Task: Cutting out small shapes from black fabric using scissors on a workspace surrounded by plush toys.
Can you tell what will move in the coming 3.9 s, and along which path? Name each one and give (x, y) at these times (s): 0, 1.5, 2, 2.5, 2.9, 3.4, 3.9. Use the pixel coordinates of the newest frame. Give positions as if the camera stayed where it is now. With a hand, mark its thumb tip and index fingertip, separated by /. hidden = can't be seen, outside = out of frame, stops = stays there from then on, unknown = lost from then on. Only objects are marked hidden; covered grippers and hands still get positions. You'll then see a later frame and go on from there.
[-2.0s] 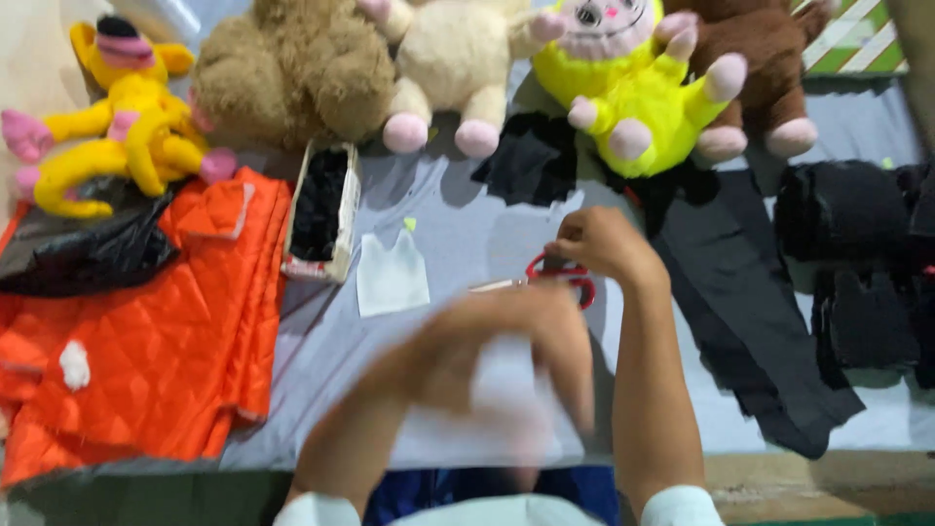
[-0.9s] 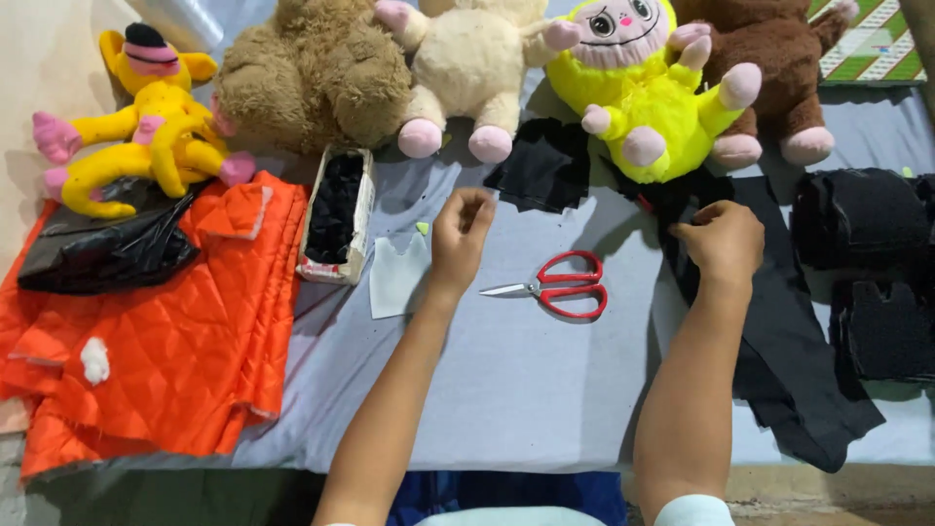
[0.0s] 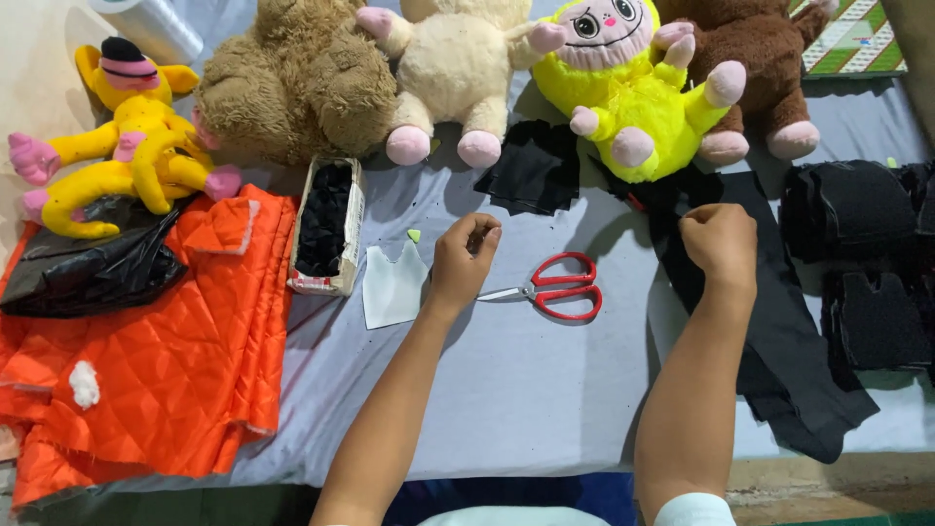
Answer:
red-handled scissors: (549, 289) (549, 289) (544, 285) (652, 274) (631, 279) stops
long black fabric strip: hidden (475, 325) (499, 365) (504, 362) (498, 355) stops
left hand: (498, 228)/(499, 229) (451, 228)/(440, 192) (494, 267)/(496, 218) (504, 255)/(512, 225) (472, 241)/(474, 211) (458, 223)/(456, 199) (483, 241)/(474, 216)
right hand: (694, 227)/(685, 219) (502, 395)/(489, 388) (539, 303)/(533, 266) (568, 261)/(579, 240) (517, 242)/(519, 237) (519, 227)/(522, 225) (503, 243)/(502, 248)

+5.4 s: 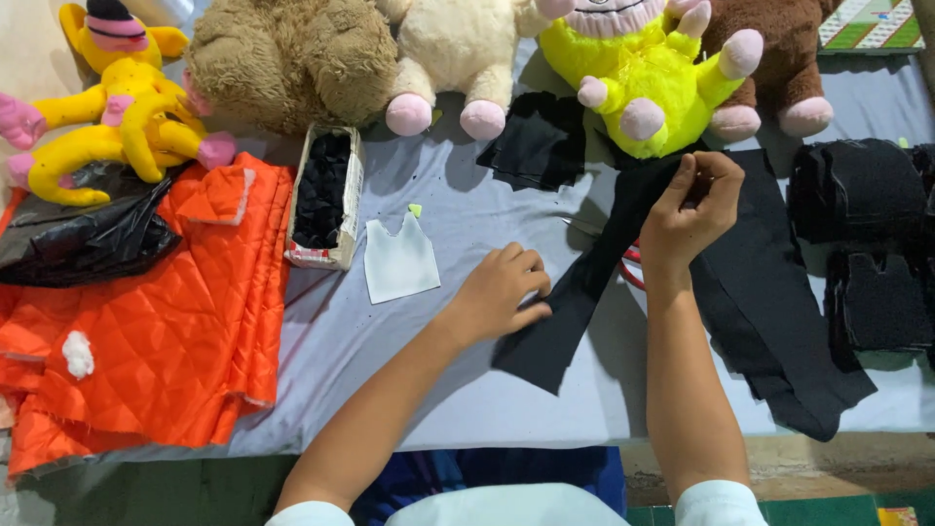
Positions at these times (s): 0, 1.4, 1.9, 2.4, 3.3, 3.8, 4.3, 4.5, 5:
long black fabric strip: (592, 275) (525, 327) (475, 358) (479, 338) (492, 323) (491, 336) (525, 431) (520, 371) (517, 330)
left hand: (550, 314)/(538, 295) (505, 250)/(498, 244) (472, 316)/(488, 289) (493, 252)/(503, 219) (486, 224)/(486, 190) (484, 251)/(499, 220) (495, 425)/(512, 429) (478, 277)/(492, 266) (459, 230)/(464, 202)
right hand: (703, 156)/(695, 160) (518, 261)/(510, 219) (510, 418)/(535, 403) (507, 266)/(510, 262) (519, 227)/(519, 206) (515, 274)/(500, 240) (563, 434)/(554, 422) (527, 283)/(503, 271) (512, 218)/(514, 209)

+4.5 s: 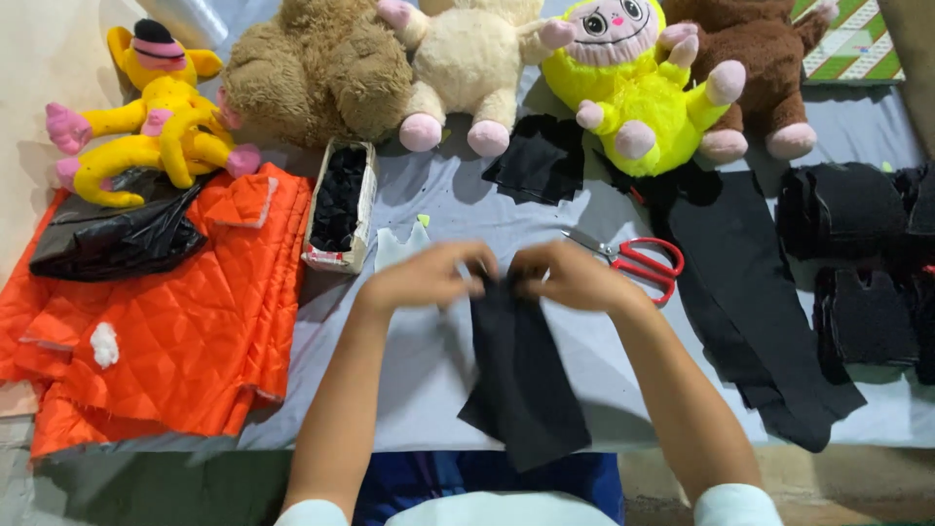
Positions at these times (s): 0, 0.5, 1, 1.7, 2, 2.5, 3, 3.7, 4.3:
long black fabric strip: (519, 373) (517, 335) (513, 326) stops
small yellow-green chalk: (424, 219) hidden hidden (430, 218) (429, 218) hidden hidden (481, 234) (530, 209)
left hand: (482, 282)/(496, 272) (466, 239)/(472, 214) (471, 222)/(469, 196) (440, 243)/(432, 207) (436, 222)/(430, 210) (407, 188)/(418, 212) (488, 222)/(476, 233) (504, 232)/(490, 245) (461, 243)/(432, 226)
right hand: (528, 289)/(506, 277) (516, 231)/(518, 222) (525, 209)/(522, 192) (526, 210)/(524, 209) (527, 212)/(523, 212) (531, 209)/(528, 212) (526, 212)/(522, 212) (492, 241)/(480, 231) (534, 213)/(536, 212)

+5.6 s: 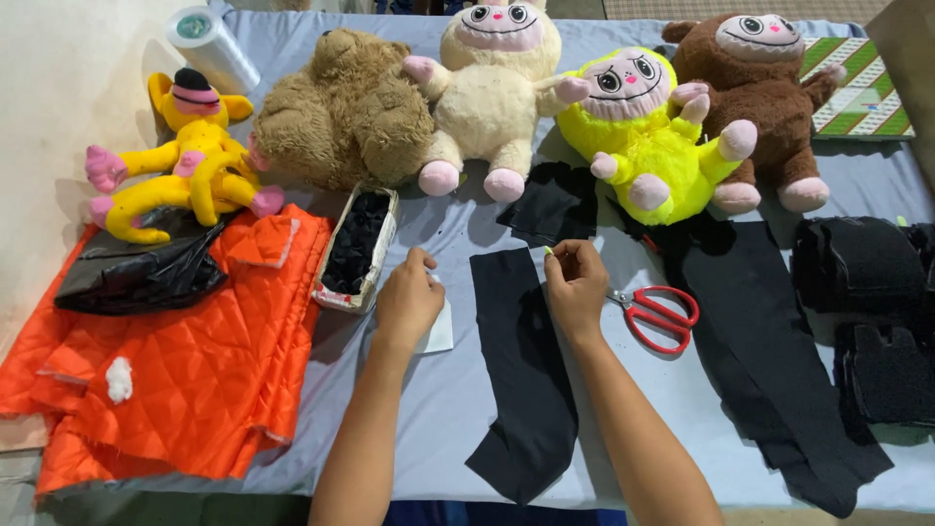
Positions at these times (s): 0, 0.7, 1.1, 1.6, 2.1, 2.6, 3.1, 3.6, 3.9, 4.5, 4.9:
white notched pattern template: (434, 327) (457, 342) (516, 340) (496, 325) (491, 311) (496, 302) (499, 288) (500, 288) (518, 289) stops
left hand: (434, 285)/(430, 270) (468, 287)/(452, 284) (519, 276)/(505, 275) (520, 269)/(507, 279) (499, 254)/(502, 253) (495, 250)/(487, 239) (473, 274)/(472, 264) (473, 269)/(471, 257) (524, 316)/(516, 276) (527, 316)/(522, 274) (535, 312)/(522, 274)
right hand: (552, 255)/(554, 253) (551, 266)/(547, 262) (541, 269)/(527, 264) (519, 294)/(516, 296) (525, 291)/(520, 295) (532, 281)/(528, 289) (531, 274)/(532, 275) (541, 264)/(543, 264) (584, 249)/(573, 236) (559, 256)/(557, 247) (549, 263)/(546, 253)

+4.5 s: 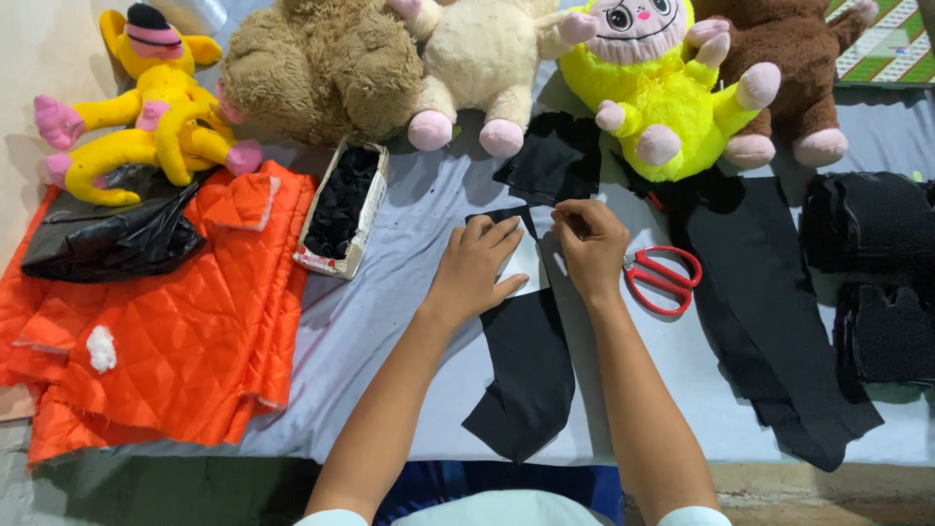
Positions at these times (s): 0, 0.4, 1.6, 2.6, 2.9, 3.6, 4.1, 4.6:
small yellow-green chalk: hidden hidden (533, 236) (554, 202) (530, 213) hidden hidden hidden
left hand: (525, 279)/(520, 235) (533, 275)/(520, 236) (530, 277)/(521, 235) (531, 277)/(522, 233) (531, 283)/(521, 230) (536, 285)/(516, 271) (533, 277)/(513, 271) (530, 277)/(518, 265)
right hand: (559, 216)/(557, 206) (549, 223)/(546, 212) (546, 237)/(539, 230) (560, 203)/(558, 198) (534, 214)/(532, 209) (522, 215)/(517, 218) (520, 203)/(507, 198) (517, 220)/(502, 214)

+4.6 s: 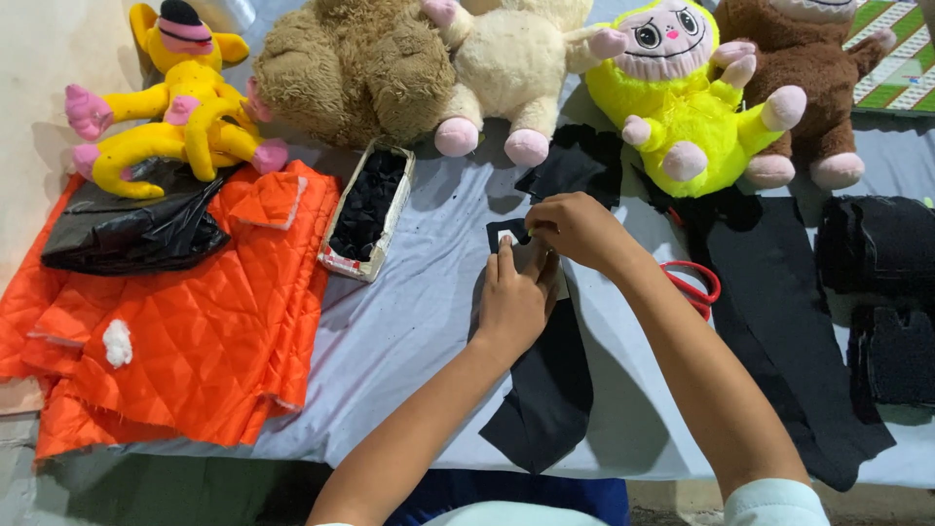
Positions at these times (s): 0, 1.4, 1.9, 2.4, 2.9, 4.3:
white notched pattern template: (538, 273) (551, 283) (548, 280) (541, 273) (547, 277) (509, 279)
left hand: (554, 287)/(541, 275) (565, 286)/(554, 263) (561, 287)/(556, 260) (562, 290)/(549, 265) (556, 289)/(556, 260) (556, 285)/(532, 275)
right hand: (540, 230)/(525, 224) (518, 222)/(512, 223) (524, 239)/(516, 237) (535, 231)/(526, 228) (538, 245)/(524, 246) (511, 226)/(508, 227)

